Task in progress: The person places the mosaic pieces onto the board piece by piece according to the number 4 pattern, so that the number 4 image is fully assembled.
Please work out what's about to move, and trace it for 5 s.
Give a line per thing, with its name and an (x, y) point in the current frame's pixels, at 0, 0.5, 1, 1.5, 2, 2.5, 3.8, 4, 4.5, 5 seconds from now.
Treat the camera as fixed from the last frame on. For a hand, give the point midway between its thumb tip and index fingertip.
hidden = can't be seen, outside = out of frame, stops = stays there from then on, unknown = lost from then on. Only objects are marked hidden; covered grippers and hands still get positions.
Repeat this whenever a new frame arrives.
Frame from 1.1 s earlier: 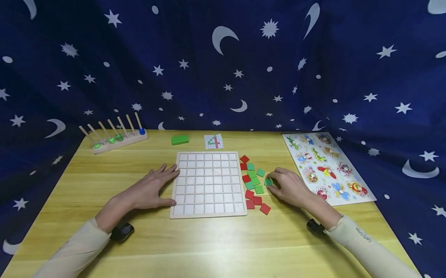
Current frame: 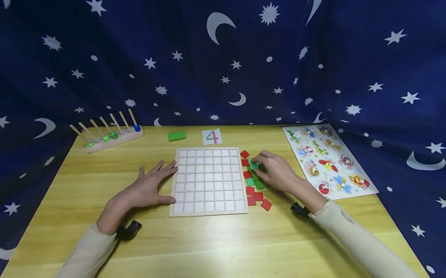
green square mosaic tile: (255, 165) (236, 158) (221, 153) (217, 152) stops
green square mosaic tile: (261, 168) (261, 168) (261, 168) (261, 168) (261, 168) (261, 168) (235, 159) (228, 159) (211, 159) (207, 161)
right hand: (257, 167) (239, 159) (225, 154) (220, 154) (239, 150) (269, 166) (240, 160) (233, 160) (216, 161) (215, 164)

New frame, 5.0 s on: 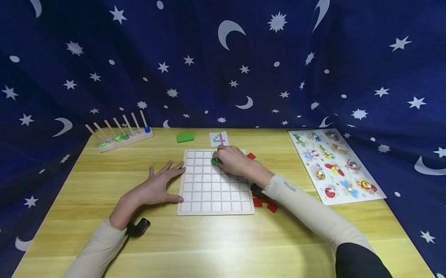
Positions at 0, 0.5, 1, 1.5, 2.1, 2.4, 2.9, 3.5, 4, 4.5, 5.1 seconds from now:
bright green square mosaic tile: (260, 171) (260, 171) (260, 171) (264, 169) (265, 169) (266, 171) (257, 168) (225, 170) (211, 167) (206, 169) (206, 169)
right hand: (222, 165) (237, 158) (260, 169) (270, 169) (273, 171) (272, 173) (261, 171) (231, 172) (216, 170) (212, 173) (234, 172)

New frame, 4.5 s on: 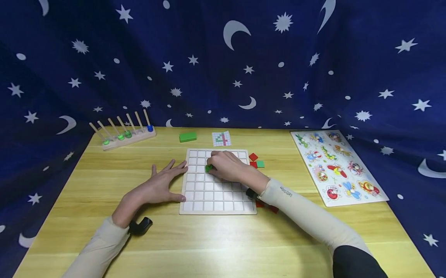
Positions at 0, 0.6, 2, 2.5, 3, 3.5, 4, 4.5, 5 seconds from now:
bright green square mosaic tile: hidden hidden (264, 173) (242, 172) (223, 174) (208, 175) (200, 176) stops
right hand: (215, 173) (237, 172) (268, 175) (245, 176) (226, 177) (211, 177) (204, 179) (205, 179) (228, 178)

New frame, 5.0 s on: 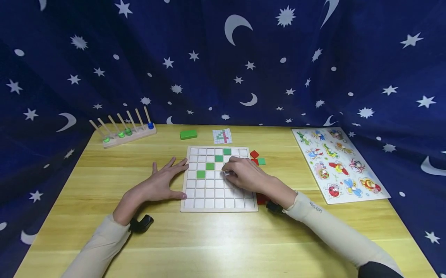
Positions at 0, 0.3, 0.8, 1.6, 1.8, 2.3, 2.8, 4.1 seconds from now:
green square mosaic tile: (261, 161) (262, 161) (262, 161) (247, 164) (235, 169) (212, 179) (201, 182) (200, 183)
right hand: (229, 176) (250, 168) (269, 163) (252, 166) (239, 172) (216, 182) (205, 186) (252, 177)

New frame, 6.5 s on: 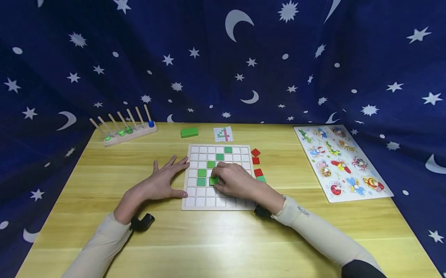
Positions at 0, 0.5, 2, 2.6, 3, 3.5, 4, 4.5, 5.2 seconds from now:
green square mosaic tile: (261, 178) (261, 178) (264, 180) (268, 176) (247, 177) (224, 181) (220, 182) stops
right hand: (219, 183) (214, 184) (268, 182) (273, 179) (251, 180) (229, 184) (225, 185) (248, 158) (260, 150)

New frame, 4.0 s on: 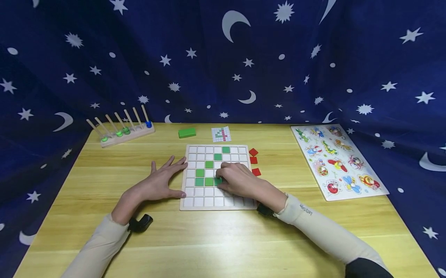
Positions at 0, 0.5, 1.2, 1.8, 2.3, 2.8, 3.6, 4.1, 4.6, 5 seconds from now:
red square mosaic tile: (253, 152) (254, 150) (255, 148) (227, 155) stops
red square mosaic tile: (254, 160) (254, 160) (254, 160) hidden hidden (252, 159) (243, 158) (227, 164) stops
right hand: (224, 185) (246, 157) (257, 150) (231, 157) (230, 157) (256, 160) (248, 160) (231, 166) (248, 165) (260, 173)

